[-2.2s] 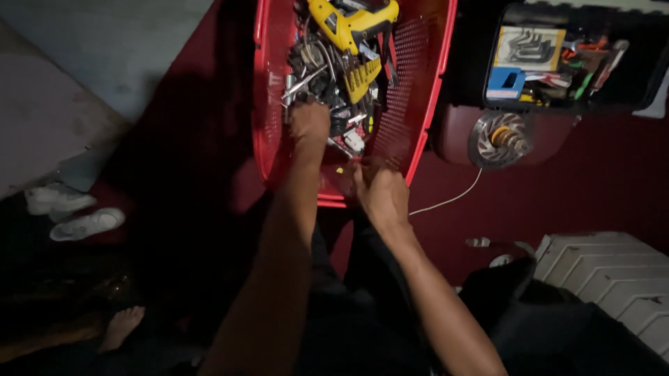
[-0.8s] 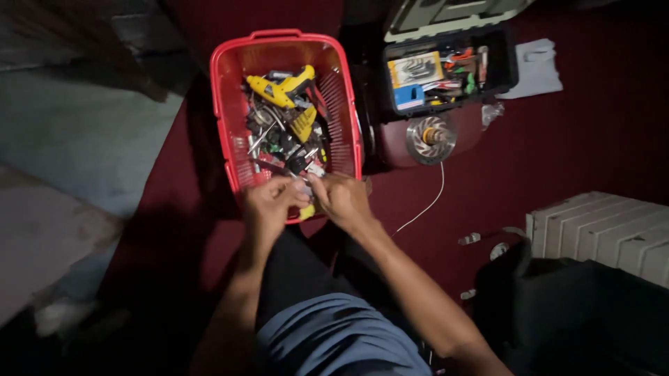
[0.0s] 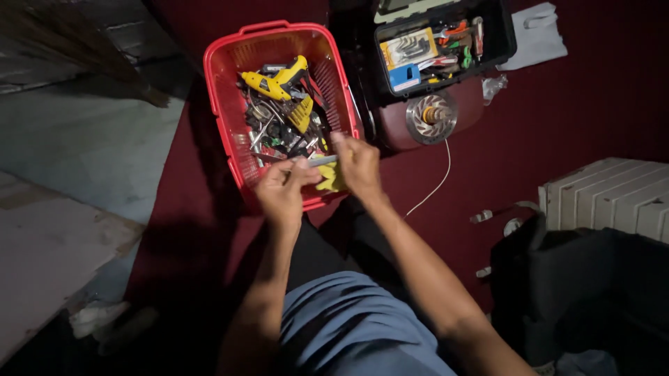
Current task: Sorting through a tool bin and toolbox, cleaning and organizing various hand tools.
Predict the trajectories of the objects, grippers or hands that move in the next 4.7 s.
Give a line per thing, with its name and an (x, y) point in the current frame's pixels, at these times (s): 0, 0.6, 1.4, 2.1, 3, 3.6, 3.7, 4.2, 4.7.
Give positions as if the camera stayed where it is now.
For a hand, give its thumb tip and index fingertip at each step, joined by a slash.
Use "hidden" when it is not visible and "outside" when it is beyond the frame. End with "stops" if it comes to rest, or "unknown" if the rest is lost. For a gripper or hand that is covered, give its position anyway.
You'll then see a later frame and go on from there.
yellow cleaning cloth: (329, 178) (471, 155) (616, 40) (536, 79) (353, 99) (329, 62) (323, 54) (333, 61) (381, 68)
flat silver wrench: (321, 161) (463, 135) (614, 6) hidden hidden hidden hidden hidden hidden
chrome socket wrench: (260, 134) (260, 134) (260, 134) (260, 134) (260, 134) (260, 134) (265, 121) (284, 68) (298, 30)
left hand: (300, 161)/(303, 160) (430, 137)/(429, 137) (514, 105)/(504, 110) (398, 122)/(403, 125) (252, 79)/(257, 79) (274, 48)/(275, 19) (283, 34)/(272, 7) (304, 49)/(304, 56) (293, 80)/(295, 74)
right hand: (333, 136)/(342, 150) (495, 133)/(489, 137) (656, 4)/(643, 14) (564, 49)/(548, 52) (314, 86)/(324, 89) (301, 58)/(312, 58) (311, 49)/(318, 55) (325, 45)/(330, 48) (314, 73)/(327, 74)

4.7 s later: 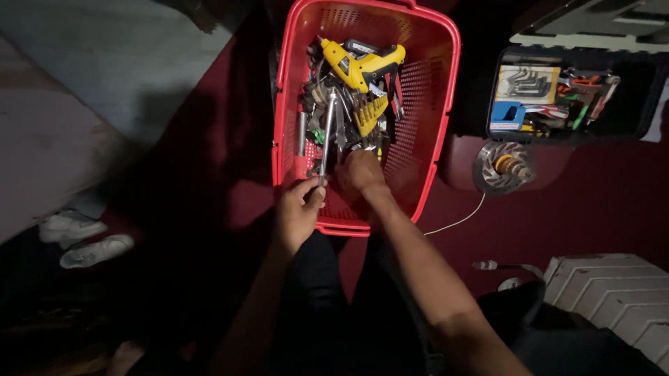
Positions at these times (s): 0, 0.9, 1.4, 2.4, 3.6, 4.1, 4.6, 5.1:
yellow cleaning cloth: (433, 201) (604, 268) (664, 366) outside (485, 156) (460, 129) (486, 169) (458, 236)
long chrome extension bar: hidden (544, 306) outside outside (506, 140) (468, 117) hidden hidden
chrome socket wrench: (328, 132) (399, 201) stops
left hand: (323, 190)/(324, 180) (508, 324)/(510, 300) outside outside (466, 254)/(460, 245) (451, 265)/(442, 258) (423, 263)/(418, 255) (348, 216)/(345, 210)
right hand: (338, 167)/(350, 167) outside outside outside (511, 138)/(499, 138) (481, 112)/(479, 121) (509, 153)/(497, 154) (476, 223)/(469, 217)

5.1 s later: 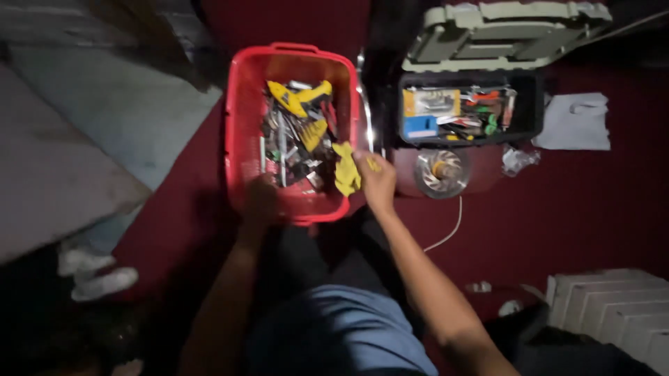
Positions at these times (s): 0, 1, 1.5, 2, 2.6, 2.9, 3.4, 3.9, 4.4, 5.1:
yellow cleaning cloth: (346, 170) (311, 173) (298, 178) (297, 181) (299, 182) (300, 182) (297, 183) (298, 183) (295, 180) (299, 177)
yellow glue gun: (296, 98) (296, 98) (296, 98) (296, 98) (296, 98) (296, 98) (296, 98) (252, 59) (274, 123) (265, 127)
hex key set in yellow holder: (313, 133) (313, 133) (281, 104) (269, 102) (245, 94) (237, 92) (218, 79) (213, 65) (207, 49) (207, 49)
left hand: (259, 168)/(259, 164) (283, 135)/(283, 131) (285, 120)/(280, 116) (282, 122)/(273, 119) (258, 114)/(252, 108) (250, 110)/(242, 102) (237, 112)/(221, 95) (263, 86)/(265, 55) (269, 144)/(282, 115) (283, 100)/(287, 89)
right hand: (357, 155)/(356, 154) (314, 169)/(316, 166) (304, 177)/(305, 173) (303, 177)/(304, 174) (306, 179)/(308, 176) (308, 180)/(309, 177) (305, 181)/(306, 178) (307, 181)/(307, 178) (302, 176)/(303, 174) (306, 174)/(307, 172)

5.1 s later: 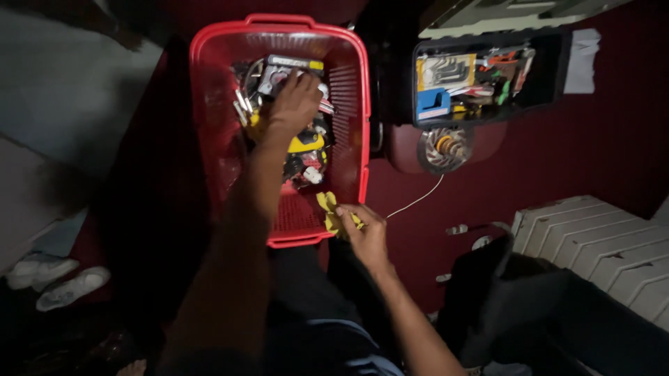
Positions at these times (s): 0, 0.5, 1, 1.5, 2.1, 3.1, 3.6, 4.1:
yellow cleaning cloth: (332, 213) (332, 211) (326, 209) (338, 209) (334, 329) (387, 350) (429, 222) (503, 185)
red utility knife: (323, 101) (292, 73) (276, 77) (254, 137) (324, 348) outside (447, 368) (532, 305)
black tool with yellow end: (294, 63) (294, 63) (287, 76) (278, 104) (334, 303) (377, 332) (446, 251) (499, 189)
silver staple gun: (282, 81) (351, 62) stops
left hand: (308, 106)/(313, 92) (275, 93)/(270, 69) (280, 85)/(268, 72) (264, 127)/(248, 114) (333, 305)/(331, 288) (323, 332)/(333, 334) (387, 327)/(384, 317) (468, 294)/(452, 279)
right hand: (340, 211)/(340, 206) (341, 209)/(341, 204) (335, 202)/(333, 199) (352, 203)/(344, 189) (338, 289)/(333, 281) (376, 335)/(374, 325) (447, 216)/(441, 214) (496, 196)/(488, 199)

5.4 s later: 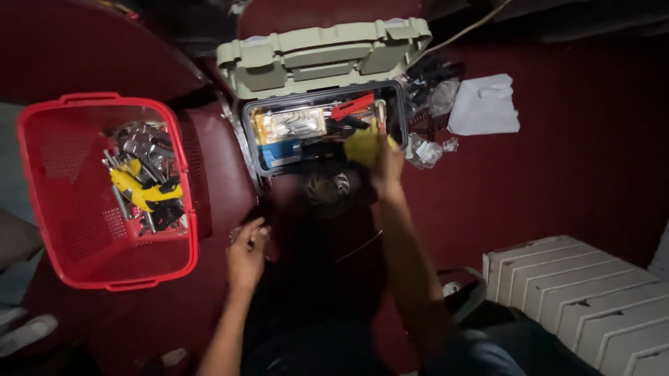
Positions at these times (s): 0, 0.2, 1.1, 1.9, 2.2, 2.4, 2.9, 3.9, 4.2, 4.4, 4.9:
yellow cleaning cloth: (364, 147) (314, 191) (215, 212) (163, 129) (159, 142) (156, 152) (149, 178) (259, 180) (216, 231) (238, 227) (319, 122)
yellow glue gun: (141, 191) (141, 191) (141, 191) (58, 145) (14, 141) (14, 134) (52, 142) outside stops
small dark screwdriver: hidden hidden hidden hidden hidden hidden hidden (210, 194) (208, 193) (229, 206) hidden
left hand: (264, 230)/(260, 220) (289, 214)/(285, 201) (156, 159)/(145, 151) (138, 141)/(113, 119) (124, 148)/(102, 121) (127, 145)/(107, 120) (137, 142)/(114, 127) (196, 224)/(211, 218) (202, 212)/(221, 203) (224, 214)/(234, 201) (223, 216)/(226, 212)
right hand: (384, 130)/(371, 132) (331, 185)/(331, 171) (211, 204)/(219, 193) (161, 127)/(176, 125) (191, 103)/(201, 107) (167, 116)/(180, 121) (155, 166)/(160, 164) (248, 168)/(249, 164) (198, 233)/(210, 219) (229, 232)/(232, 214) (333, 121)/(327, 114)

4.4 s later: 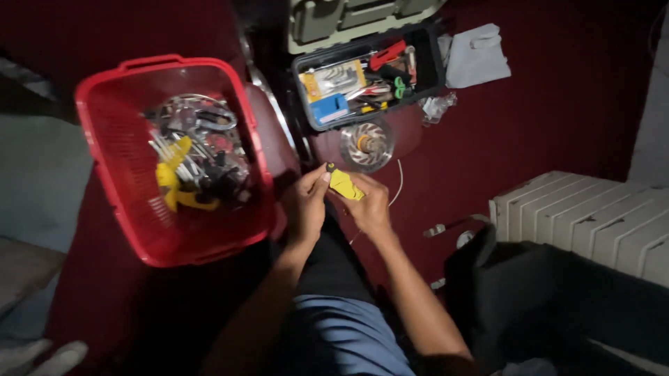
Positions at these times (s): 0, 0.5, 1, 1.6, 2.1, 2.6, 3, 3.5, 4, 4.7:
yellow cleaning cloth: (345, 185) (385, 93) (404, 81) (294, 131) (231, 161) (237, 153) (238, 155) (237, 154) (237, 157) (241, 165)
yellow glue gun: (176, 192) (176, 192) (176, 192) (176, 192) (98, 127) (150, 127) (173, 134) stops
hex key set in yellow holder: (177, 151) (177, 151) (177, 151) (177, 151) (177, 151) (177, 151) (177, 151) (20, 20) hidden hidden
silver staple gun: (204, 116) (204, 116) (204, 116) (204, 116) (204, 116) (204, 116) (204, 116) (204, 116) (204, 116) outside
left hand: (325, 176)/(327, 165) (311, 182)/(309, 180) (314, 175)/(315, 170) (244, 154)/(237, 146) (191, 135)/(170, 120) (181, 109)/(163, 89) (187, 117)/(171, 104) (193, 115)/(182, 87) (213, 95)/(217, 85) (200, 54)/(203, 50)
right hand: (336, 190)/(339, 173) (400, 91)/(393, 86) (402, 92)/(404, 82) (279, 137)/(290, 126) (222, 170)/(227, 156) (242, 165)/(238, 145) (243, 165)/(238, 149) (241, 164)/(237, 147) (242, 166)/(239, 151) (247, 174)/(244, 160)

